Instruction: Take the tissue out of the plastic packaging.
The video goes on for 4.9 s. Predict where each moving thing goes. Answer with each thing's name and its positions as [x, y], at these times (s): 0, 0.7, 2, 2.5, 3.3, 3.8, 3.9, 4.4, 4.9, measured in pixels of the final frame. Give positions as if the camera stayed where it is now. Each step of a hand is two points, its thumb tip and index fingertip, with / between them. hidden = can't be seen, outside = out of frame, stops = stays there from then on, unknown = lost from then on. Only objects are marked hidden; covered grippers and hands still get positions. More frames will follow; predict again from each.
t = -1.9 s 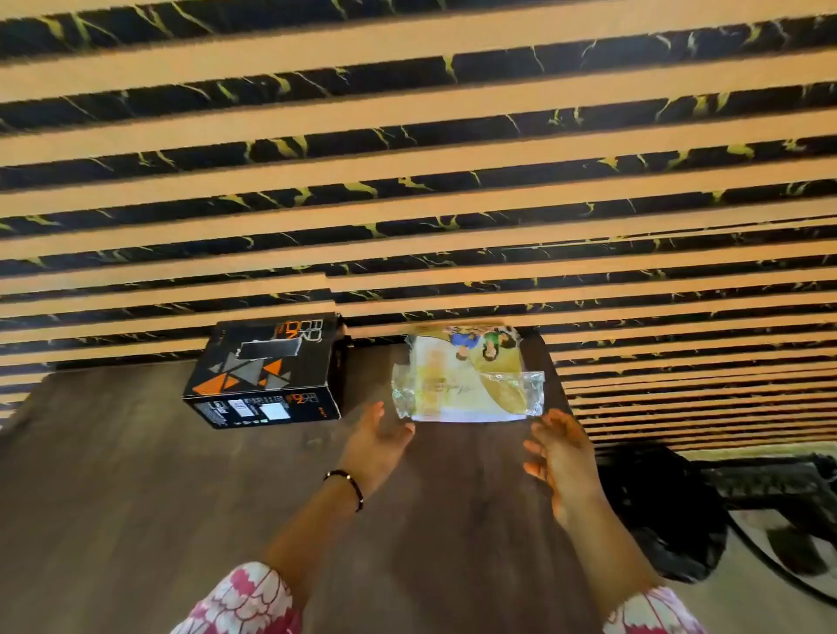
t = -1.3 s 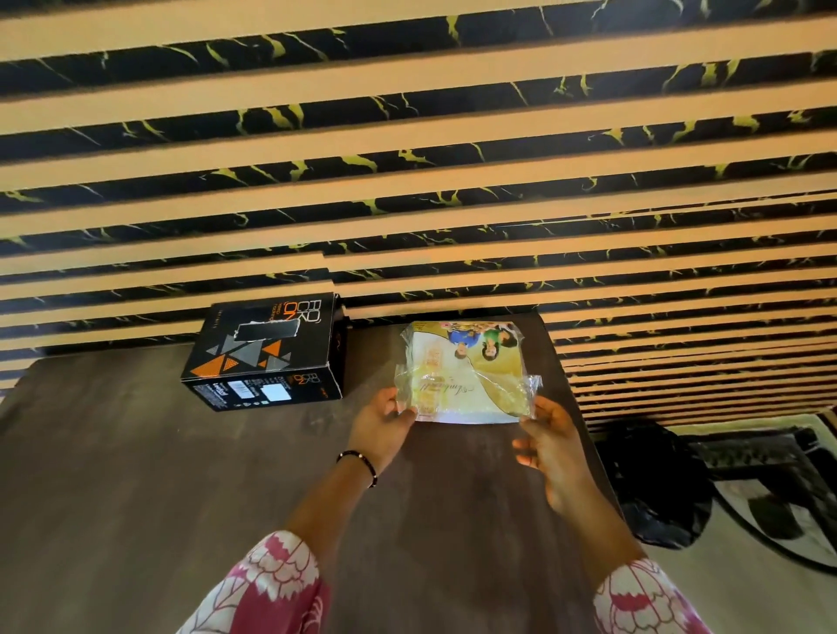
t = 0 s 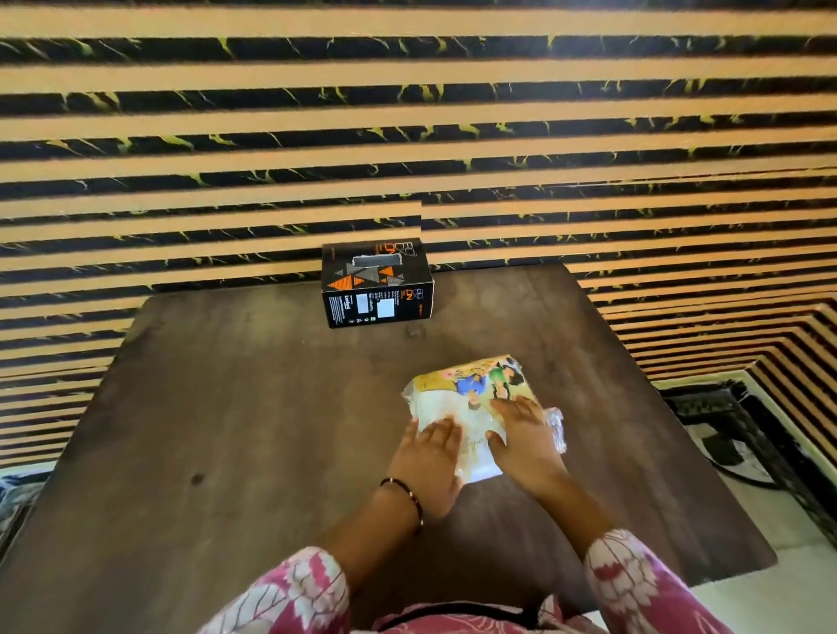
clear plastic packaging with yellow print: [476, 413] [464, 427] [446, 415] [448, 400] [456, 426] [456, 427] [456, 427] [465, 431] [470, 449]
stack of white tissues with orange border: [473, 417] [467, 431] [439, 404] [440, 395] [445, 421] [444, 422] [445, 421] [446, 429] [454, 451]
left hand: [459, 470]/[458, 415] [477, 477]/[449, 410] [468, 473]/[463, 444] [479, 434]/[477, 441] [414, 431]/[415, 412] [413, 438]/[415, 411] [414, 437]/[414, 409] [373, 411]/[361, 403] [393, 429]/[392, 446]
right hand: [489, 430]/[493, 396] [475, 426]/[478, 425] [492, 490]/[480, 484] [482, 469]/[466, 457] [457, 446]/[460, 435] [468, 433]/[471, 424] [466, 427]/[468, 416] [499, 419]/[473, 441] [495, 456]/[493, 420]

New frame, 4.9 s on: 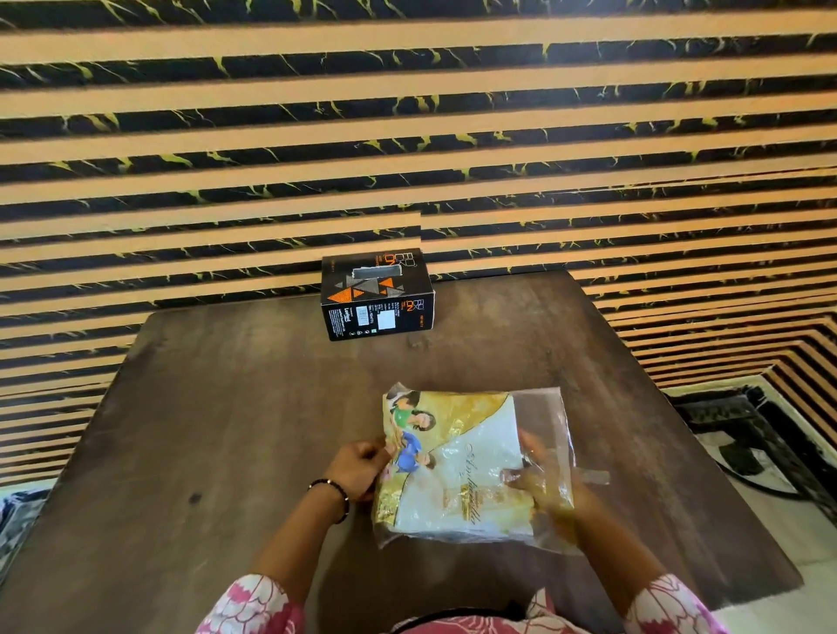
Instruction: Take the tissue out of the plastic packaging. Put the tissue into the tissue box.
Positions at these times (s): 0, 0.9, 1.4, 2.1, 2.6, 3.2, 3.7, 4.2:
clear plastic packaging with yellow print: [471, 465] [415, 462] [418, 461] [398, 454] [293, 462] [210, 469] [189, 477] [189, 477]
stack of white tissues with orange border: [458, 464] [521, 457] [606, 408] stops
left hand: [393, 444]/[392, 462] [440, 470]/[426, 432] [433, 478]/[415, 429] [372, 474]/[394, 434] [304, 535]/[281, 478] [227, 522]/[186, 482] [312, 367]/[283, 346] [354, 316]/[335, 299]
right hand: [498, 472]/[495, 434] [567, 472]/[559, 438] [627, 458]/[623, 439] [485, 470]/[472, 472] [341, 505]/[335, 451] [275, 468]/[249, 445] [408, 316]/[408, 289] [420, 311]/[421, 283]

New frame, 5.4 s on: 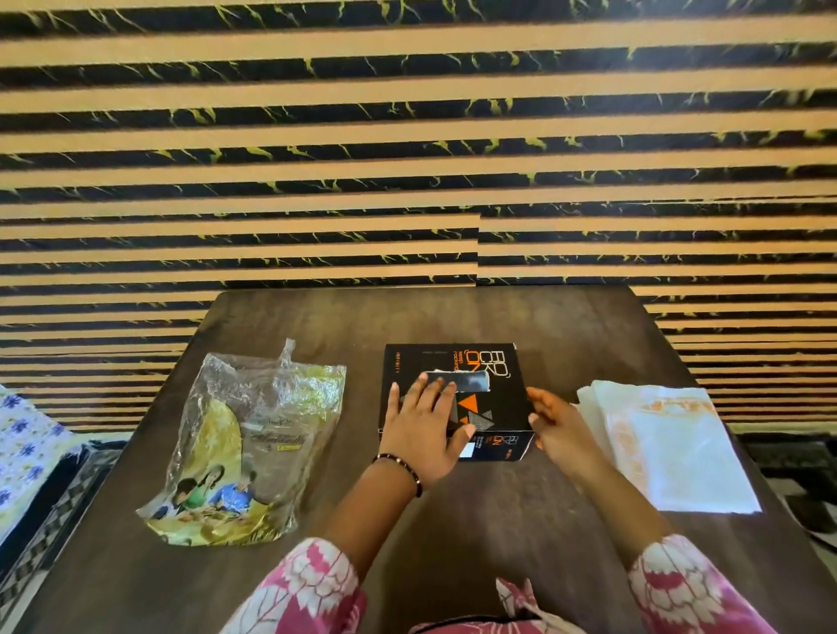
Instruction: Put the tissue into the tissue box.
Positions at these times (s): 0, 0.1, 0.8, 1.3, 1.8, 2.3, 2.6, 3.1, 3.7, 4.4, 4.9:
black tissue box with orange triangles: [454, 399] [448, 413] [440, 437] [442, 440] [439, 439] [432, 435] [421, 432] stops
left hand: [469, 421]/[451, 378] [463, 437]/[446, 393] [484, 430]/[463, 378] [484, 426]/[450, 370] [484, 424]/[451, 370] [474, 420]/[443, 368] [463, 417]/[432, 365] [464, 418]/[439, 368] [500, 483]/[464, 395] stops
right hand: [530, 415]/[514, 391] [527, 433]/[513, 405] [510, 390]/[503, 362] [519, 386]/[507, 388] [558, 413]/[543, 382] [551, 451]/[553, 423] [547, 466]/[549, 416] [547, 478]/[533, 483] [521, 498]/[511, 503] [482, 361]/[469, 373] [643, 423]/[672, 382]

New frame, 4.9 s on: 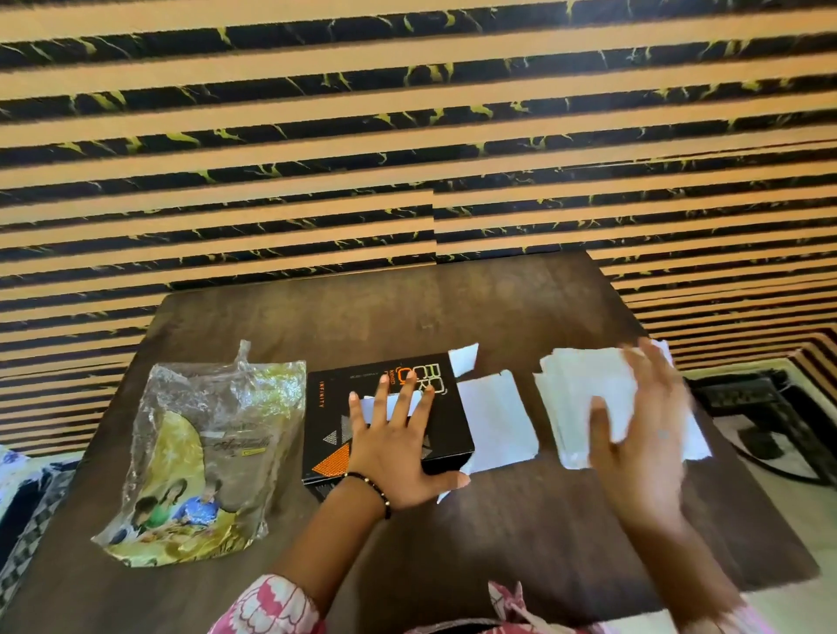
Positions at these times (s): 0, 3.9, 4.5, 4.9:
stack of white tissues with orange border: [608, 403] [569, 446] [549, 428] [549, 448]
black tissue box with orange triangles: [387, 422] [411, 445] stops
left hand: [469, 467]/[430, 382] [502, 459]/[480, 387] [503, 452]/[477, 387] [528, 445]/[479, 386]
right hand: [595, 391]/[621, 348] [656, 425]/[624, 422] [588, 409]/[577, 418] [574, 441]/[564, 412]

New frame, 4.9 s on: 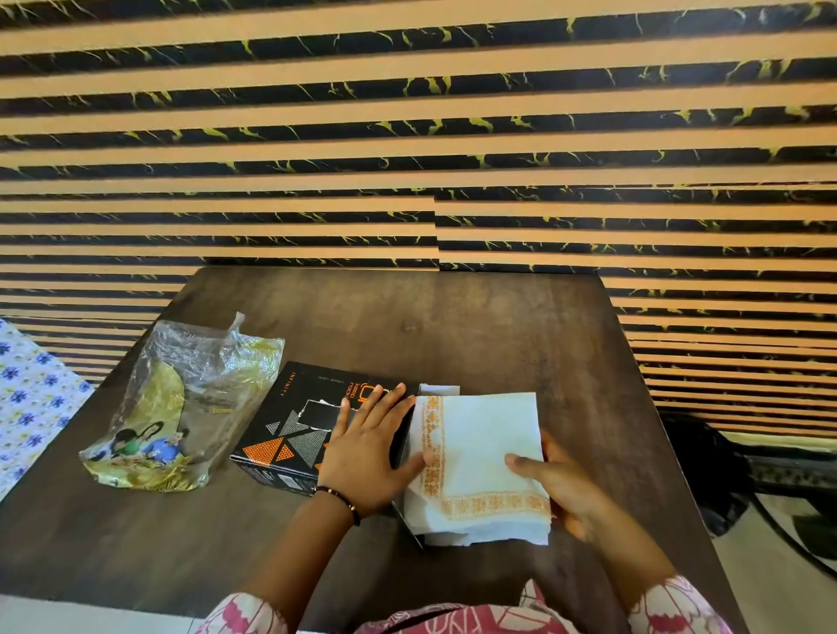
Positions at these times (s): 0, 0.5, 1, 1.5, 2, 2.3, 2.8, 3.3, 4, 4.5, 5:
stack of white tissues with orange border: [479, 464] [478, 446] [469, 474] [467, 480] [471, 446] [467, 457] [467, 462] stops
left hand: [434, 450]/[414, 387] [422, 453]/[412, 389] [411, 433]/[410, 384] [423, 453]/[410, 386] [422, 447]/[410, 386] [419, 450]/[410, 386] [423, 444]/[411, 382] [421, 449]/[411, 383] [422, 453]/[411, 384] [420, 451]/[410, 381] [419, 444]/[409, 381]
right hand: [500, 460]/[502, 431] [513, 447]/[499, 426] [499, 477]/[498, 434] [487, 480]/[483, 462] [510, 438]/[491, 431] [494, 459]/[482, 439] [487, 467]/[493, 437] [490, 410]/[489, 437] [431, 457]/[415, 426] [457, 401]/[459, 368] [428, 418]/[430, 376]

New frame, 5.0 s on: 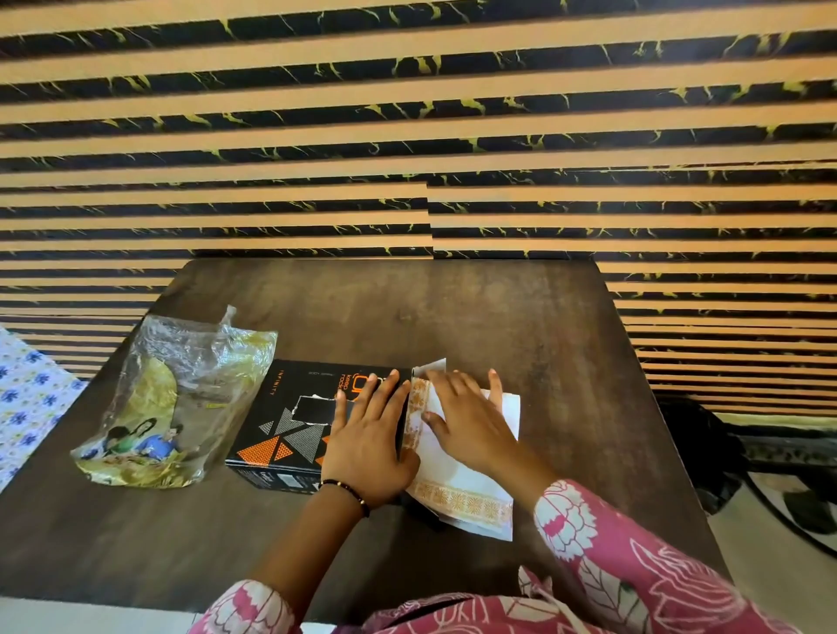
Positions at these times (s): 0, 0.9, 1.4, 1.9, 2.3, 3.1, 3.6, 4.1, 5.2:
stack of white tissues with orange border: [462, 455] [470, 449] [463, 447] [450, 434] [453, 439] [326, 415] [327, 417] stops
black tissue box with orange triangles: [319, 426] [328, 426] [327, 427] [328, 426] [328, 427] [329, 428] [329, 429] [338, 431] [340, 430]
left hand: [416, 435]/[405, 372] [428, 438]/[413, 372] [425, 438]/[412, 371] [425, 439]/[415, 371] [424, 442]/[413, 375] [423, 440]/[414, 373] [424, 438]/[414, 377] [446, 534]/[424, 394] [431, 442]/[437, 387]
right hand: [425, 408]/[426, 366] [486, 412]/[512, 402] [486, 440]/[500, 407] [462, 433]/[484, 396] [477, 443]/[487, 425] [413, 469]/[395, 453] [445, 464]/[426, 458] [458, 424]/[456, 392] [460, 425]/[475, 389]

